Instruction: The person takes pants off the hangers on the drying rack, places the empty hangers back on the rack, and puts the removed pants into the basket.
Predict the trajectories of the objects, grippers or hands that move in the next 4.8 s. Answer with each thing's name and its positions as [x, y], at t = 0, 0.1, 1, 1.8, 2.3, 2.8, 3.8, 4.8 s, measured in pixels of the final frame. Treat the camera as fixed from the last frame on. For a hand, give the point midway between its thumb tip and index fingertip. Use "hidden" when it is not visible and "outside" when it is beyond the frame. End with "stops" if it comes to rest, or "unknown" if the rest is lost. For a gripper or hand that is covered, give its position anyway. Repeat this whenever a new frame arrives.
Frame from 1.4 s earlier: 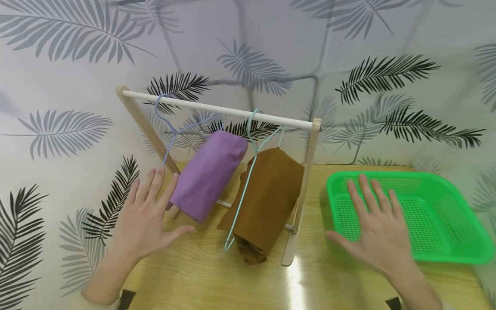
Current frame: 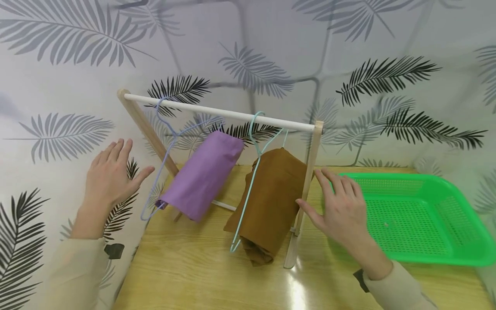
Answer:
wooden drying rack: [220, 112] [220, 112] [220, 112] [221, 112] [223, 111] [224, 108] [225, 106] [229, 101]
left hand: [151, 154] [151, 154] [159, 149] [160, 148] [161, 149] [160, 152] [159, 158] [161, 158]
right hand: [303, 182] [304, 183] [305, 182] [305, 183] [307, 182] [309, 177] [313, 166] [315, 160]

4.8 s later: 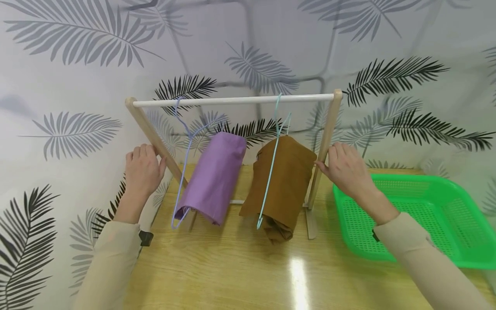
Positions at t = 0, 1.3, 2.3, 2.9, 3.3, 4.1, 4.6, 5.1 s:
wooden drying rack: [235, 101] [243, 96] stops
left hand: [168, 157] [175, 153] [170, 152] [185, 152] [209, 156] [256, 174] [278, 173] [280, 170]

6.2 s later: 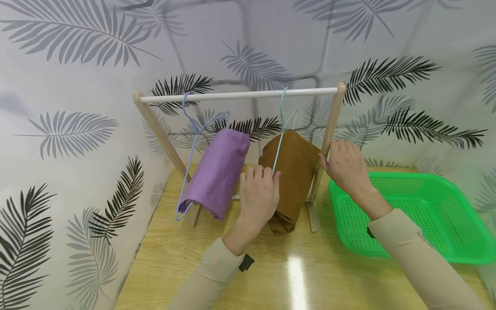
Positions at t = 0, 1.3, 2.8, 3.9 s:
mint green hanger: [282, 133] [279, 133] [272, 128] [266, 141]
brown pants: [291, 178] [287, 182] [286, 180] [278, 193]
left hand: [273, 177] [263, 173] [257, 169] [251, 187]

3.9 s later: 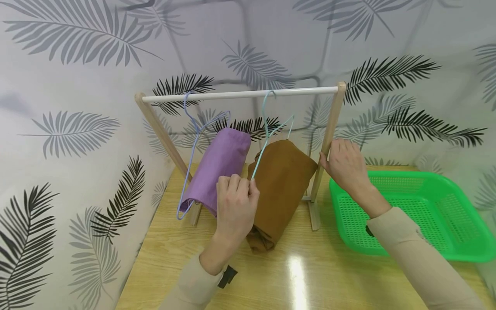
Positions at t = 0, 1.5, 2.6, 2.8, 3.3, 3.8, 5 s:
mint green hanger: [267, 140] [269, 159] stops
brown pants: [279, 191] [279, 206] stops
left hand: [252, 186] [255, 201] stops
right hand: [323, 152] [325, 157] [316, 183] [313, 187] [307, 195] [301, 196] [292, 192]

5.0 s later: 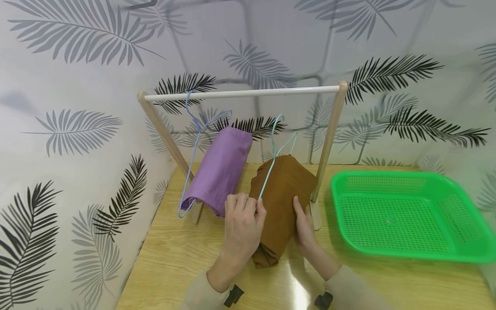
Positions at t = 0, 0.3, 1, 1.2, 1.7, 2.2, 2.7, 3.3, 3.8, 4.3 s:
mint green hanger: [274, 159] [273, 160] [273, 161] [272, 161] [270, 161] [269, 163] [266, 161] stops
brown pants: [281, 205] [281, 205] [282, 207] [282, 206] [284, 207] [288, 207] [290, 205] [292, 203] [294, 201] [297, 198]
right hand: [293, 191] [293, 191] [292, 193] [291, 193] [293, 190] [297, 187] [299, 180] [301, 174] [301, 173] [308, 173]

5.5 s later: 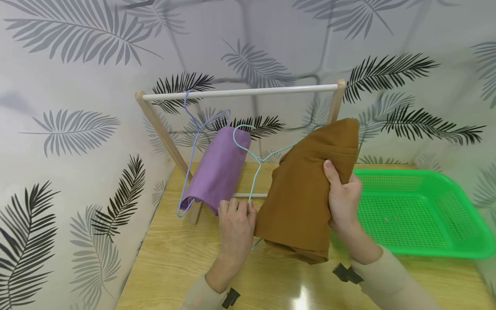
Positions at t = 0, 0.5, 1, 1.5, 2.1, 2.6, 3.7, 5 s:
brown pants: [305, 194] [312, 193] [321, 192] [338, 202] [371, 209] [389, 198] [401, 186] [394, 190]
right hand: [320, 164] [331, 163] [340, 159] [352, 165] [379, 172] [396, 161] [399, 156] [389, 162]

